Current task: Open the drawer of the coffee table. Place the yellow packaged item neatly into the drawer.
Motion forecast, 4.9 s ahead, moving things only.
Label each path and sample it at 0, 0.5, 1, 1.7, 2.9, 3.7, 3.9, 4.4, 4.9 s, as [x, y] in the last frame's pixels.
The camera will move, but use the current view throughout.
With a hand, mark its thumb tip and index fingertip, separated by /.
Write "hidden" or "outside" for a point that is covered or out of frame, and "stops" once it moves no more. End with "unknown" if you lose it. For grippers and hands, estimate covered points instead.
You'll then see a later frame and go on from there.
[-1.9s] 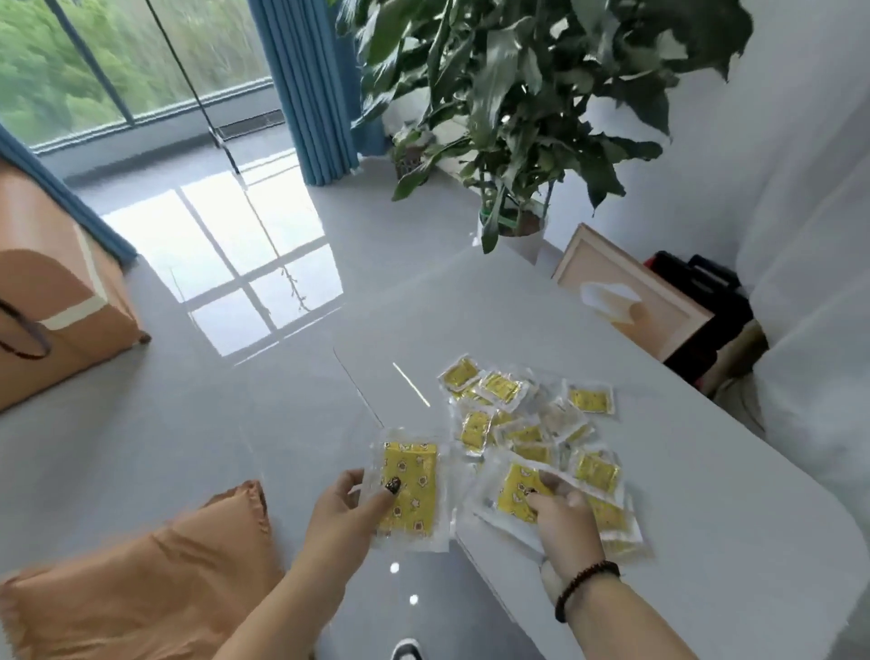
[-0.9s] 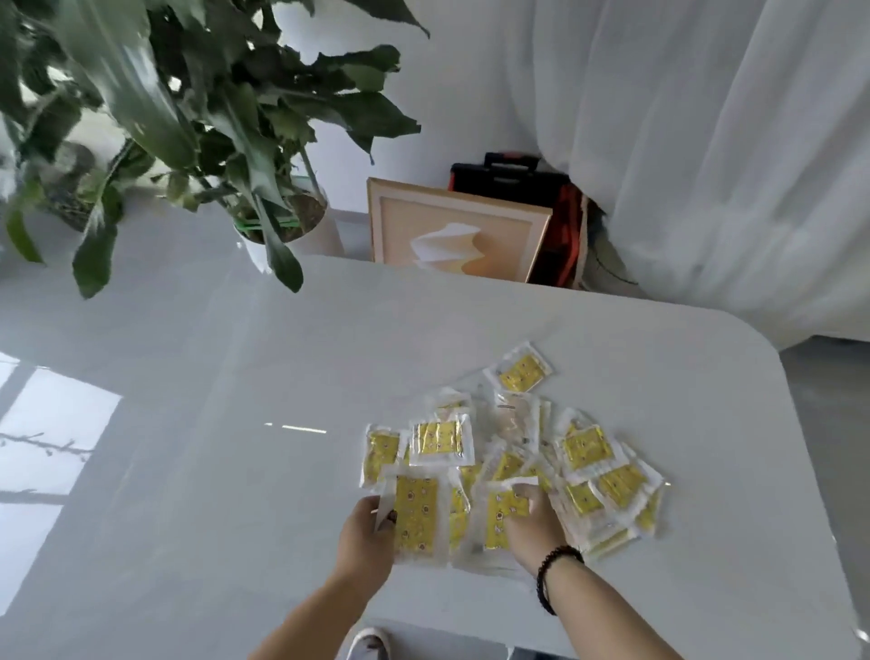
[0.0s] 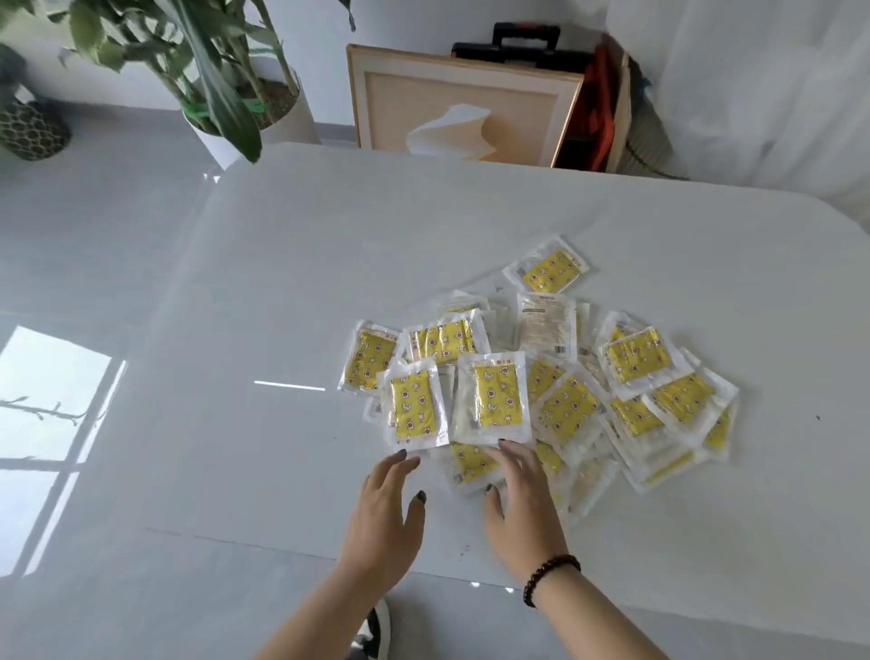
white coffee table drawer: hidden hidden hidden [475, 605] [487, 643] [499, 658] [498, 659] [464, 561] [464, 561]
left hand: [416, 488]/[417, 449] [427, 519]/[441, 495] [454, 516]/[459, 510] [455, 554]/[461, 535] outside outside outside [410, 539]/[400, 499] [403, 437]/[363, 412]
right hand: [495, 484]/[481, 445] [474, 520]/[466, 493] [478, 521]/[465, 508] [489, 555]/[472, 539] outside outside outside [466, 577]/[461, 567] [466, 479]/[488, 470]

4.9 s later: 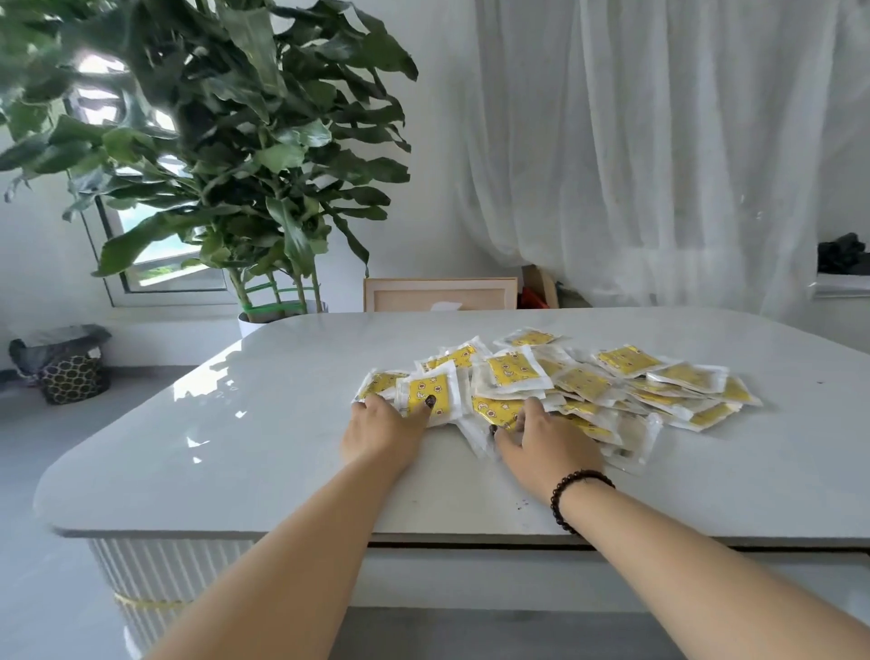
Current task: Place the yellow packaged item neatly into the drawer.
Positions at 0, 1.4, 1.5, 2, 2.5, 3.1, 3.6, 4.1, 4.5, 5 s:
yellow patterned packet bunch: [428, 393] [445, 426] [431, 416] [426, 412] [438, 421] [463, 425] [403, 397] [406, 397] [409, 410] [440, 444]
yellow patterned packet: [498, 410] [536, 379] [537, 378] [512, 395] [517, 412] [475, 428] [403, 397] [406, 397] [409, 410] hidden
yellow patterned packet: hidden hidden hidden hidden hidden hidden [494, 410] [494, 410] [495, 401] [446, 408]
left hand: [426, 400]/[381, 405] [422, 431]/[417, 417] [407, 423]/[400, 406] [403, 420]/[390, 398] [419, 429]/[423, 399] [443, 435]/[437, 405] [403, 413]/[381, 395] [399, 409]/[370, 405] [406, 416]/[342, 355] [421, 403]/[444, 424]
right hand: [500, 417]/[522, 417] [535, 405]/[542, 412] [539, 402]/[546, 400] [541, 401]/[549, 381] [523, 382]/[527, 369] [495, 402]/[512, 357] [520, 423]/[513, 400] [484, 437]/[520, 405] [541, 420]/[525, 413] [485, 427]/[496, 433]

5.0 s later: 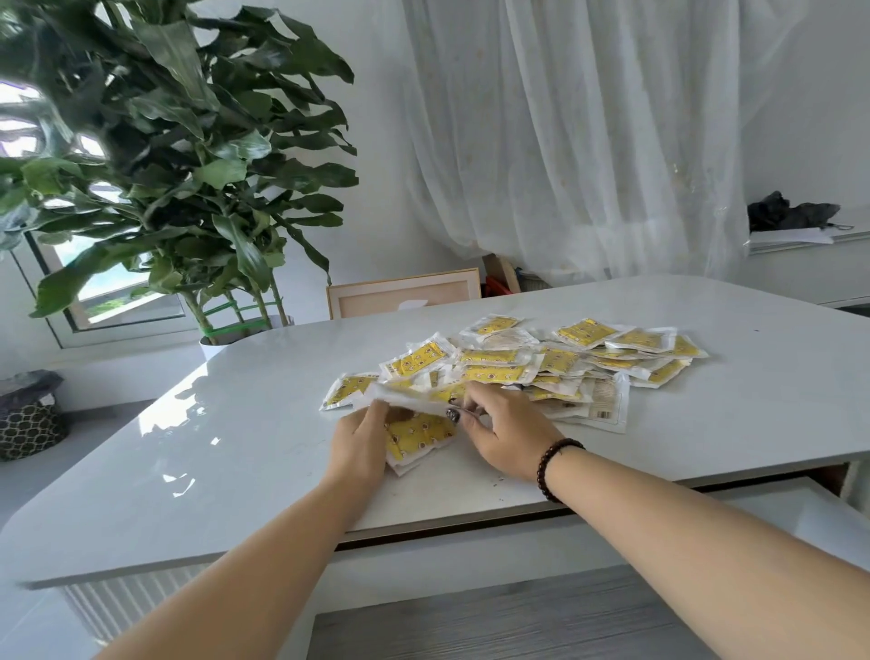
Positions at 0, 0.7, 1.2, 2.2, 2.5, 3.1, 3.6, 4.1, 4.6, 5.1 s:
yellow patterned packet bunch: [415, 435] [411, 411] [413, 412] [434, 422] [437, 421] [433, 421] [413, 429] [431, 429] [421, 435] [387, 450]
yellow patterned packet: [415, 400] [414, 402] [415, 405] [440, 414] [441, 416] [435, 415] [433, 422] [431, 429] [421, 436] [387, 450]
yellow patterned packet bunch: hidden [506, 385] [510, 376] [507, 469] [520, 468] [494, 433] [473, 420] [525, 422] [500, 423] [501, 440]
left hand: [390, 398]/[416, 416] [383, 413]/[394, 426] [383, 409]/[387, 429] [409, 407]/[402, 435] [408, 407]/[401, 436] [413, 410]/[401, 437] [418, 435]/[447, 418] [424, 436]/[415, 349] [403, 442]/[399, 422] [364, 452]/[363, 418]
right hand: [455, 413]/[466, 417] [507, 379]/[547, 356] [514, 379]/[521, 369] [471, 460]/[500, 415] [488, 456]/[508, 409] [485, 445]/[494, 411] [474, 421]/[465, 368] [517, 414]/[517, 380] [535, 410]/[496, 390] [531, 428]/[509, 406]

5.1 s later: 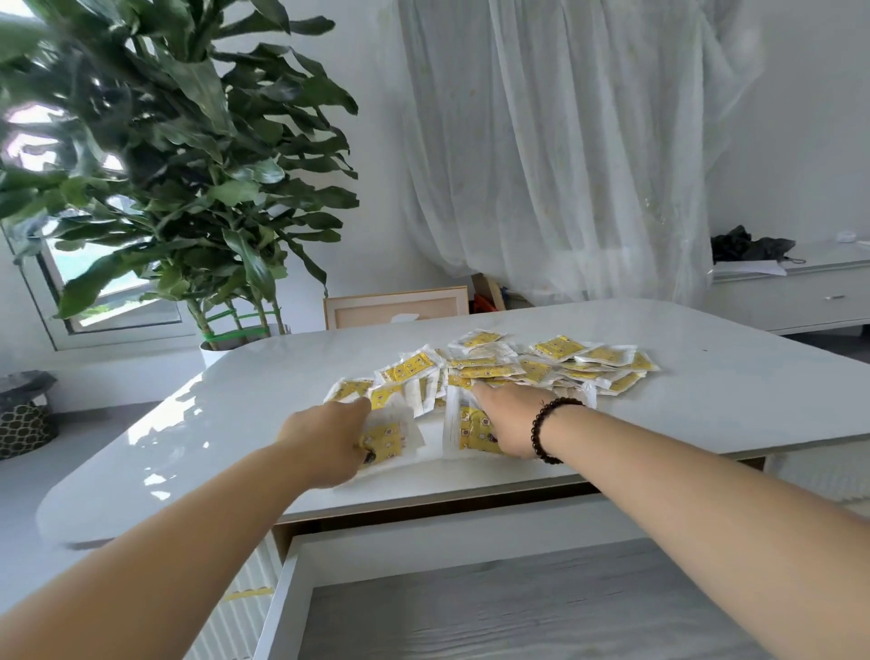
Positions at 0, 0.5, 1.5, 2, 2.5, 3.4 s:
yellow patterned packet bunch: [383, 438] [291, 506] [215, 553] [241, 551] [240, 575] [384, 529]
yellow patterned packet: [383, 438] [291, 506] [215, 553] [241, 551] [240, 575] [384, 529]
yellow patterned packet bunch: [477, 429] [408, 501] [327, 624] [333, 624] [341, 628] [341, 628]
left hand: [364, 439]/[364, 412] [275, 510]/[255, 488] [220, 549]/[194, 527] [245, 546]/[219, 525] [246, 571]/[232, 537] [367, 526]/[373, 530]
right hand: [503, 422]/[486, 404] [418, 494]/[415, 479] [340, 595]/[359, 600] [345, 595]/[365, 590] [353, 565]/[360, 549] [396, 527]/[398, 525]

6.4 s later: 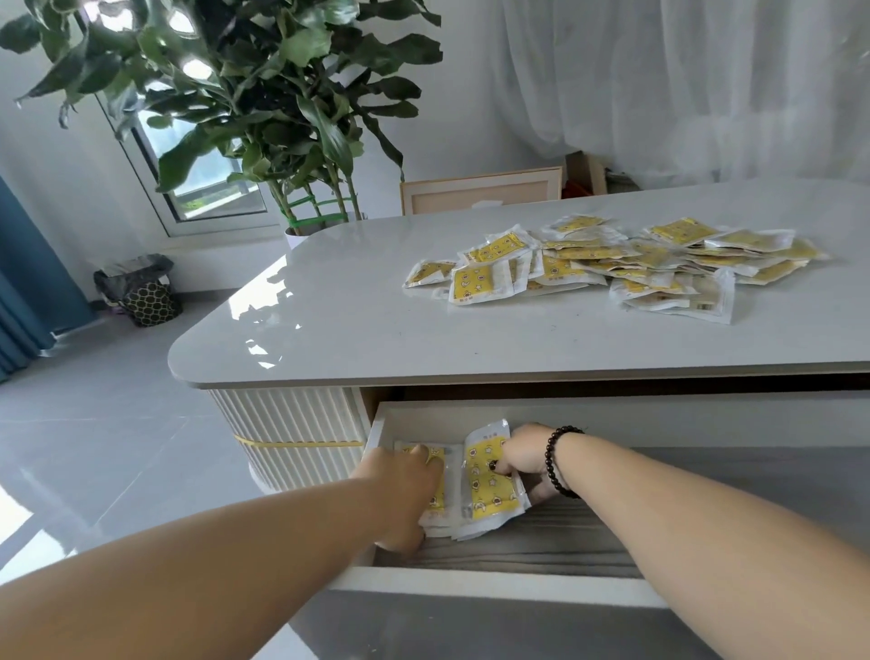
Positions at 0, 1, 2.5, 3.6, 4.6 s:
yellow patterned packet bunch: [473, 282] [473, 282] [454, 248] stops
yellow patterned packet bunch: hidden [505, 241] [530, 260] [523, 265] [522, 279]
left hand: [419, 517]/[425, 467] [475, 403]/[474, 396] [453, 261]/[455, 266] [446, 254]/[449, 260] [447, 257]/[446, 266]
right hand: [491, 476]/[495, 466] [536, 431]/[547, 430] [548, 259]/[564, 246] [576, 273]/[594, 227] [507, 277]/[548, 264]

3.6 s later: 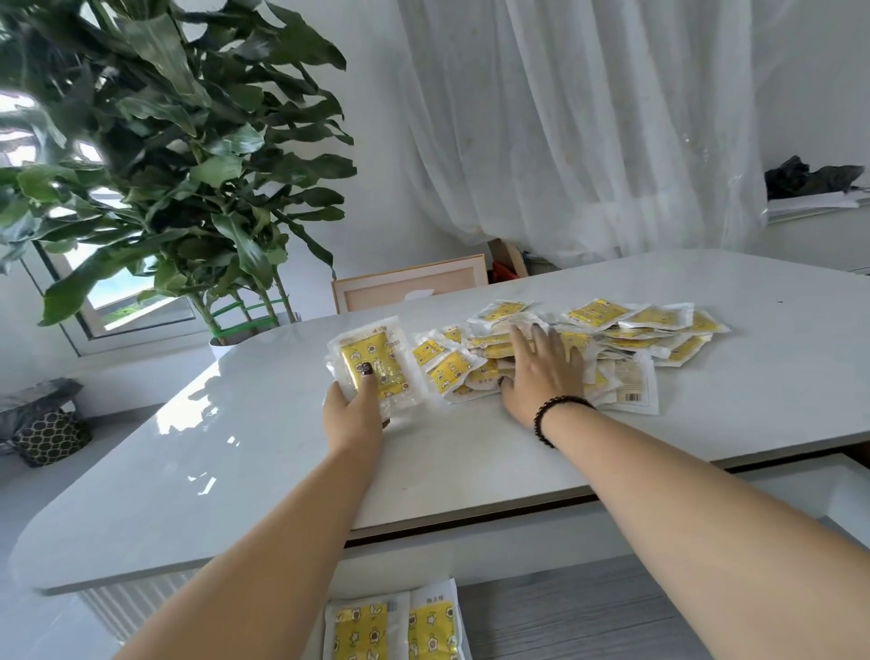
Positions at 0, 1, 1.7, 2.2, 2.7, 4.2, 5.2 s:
yellow patterned packet bunch: [374, 365] [376, 366] [381, 367] [381, 367] [423, 384] [414, 522] [400, 552]
yellow patterned packet bunch: [451, 370] [451, 386] [551, 345] [557, 334] [527, 288] [552, 438] [491, 498]
left hand: [367, 372]/[370, 377] [368, 374]/[369, 382] [373, 375]/[373, 382] [373, 374]/[374, 387] [409, 396]/[400, 400] [394, 512]/[415, 542] [415, 530]/[435, 542]
right hand: [505, 373]/[514, 324] [434, 388]/[475, 366] [545, 359]/[576, 332] [553, 339]/[584, 332] [549, 307]/[567, 305] [545, 443]/[537, 434] [450, 501]/[493, 469]

